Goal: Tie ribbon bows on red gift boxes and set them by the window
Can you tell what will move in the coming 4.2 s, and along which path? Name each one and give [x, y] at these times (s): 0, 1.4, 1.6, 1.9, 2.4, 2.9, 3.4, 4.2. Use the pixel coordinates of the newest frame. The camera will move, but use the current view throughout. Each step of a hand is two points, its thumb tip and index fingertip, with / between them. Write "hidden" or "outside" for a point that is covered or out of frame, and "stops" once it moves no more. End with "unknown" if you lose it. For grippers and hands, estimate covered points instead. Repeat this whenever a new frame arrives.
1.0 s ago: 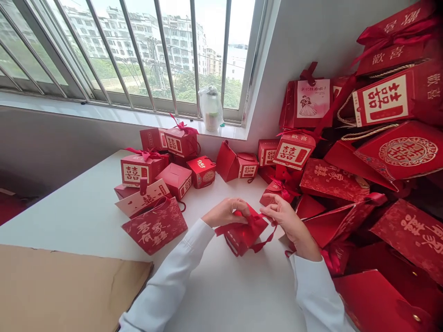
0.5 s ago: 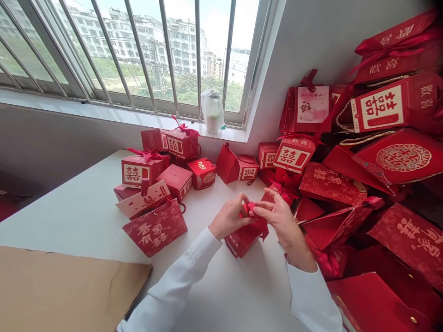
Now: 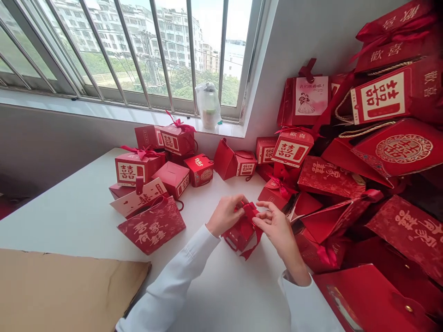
left hand: [246, 208]/[250, 210] [241, 207]/[247, 203] [241, 211]/[247, 202] [248, 215]/[250, 200] [247, 215]/[247, 198] [246, 217]/[246, 197] [243, 214]/[241, 199] [258, 220]/[256, 217]
right hand: [252, 217]/[256, 206] [252, 215]/[251, 221] [252, 216]/[253, 222] [251, 215]/[253, 221] [251, 216]/[253, 215] [254, 213]/[253, 216] [262, 214]/[261, 220] [265, 210]/[262, 206]

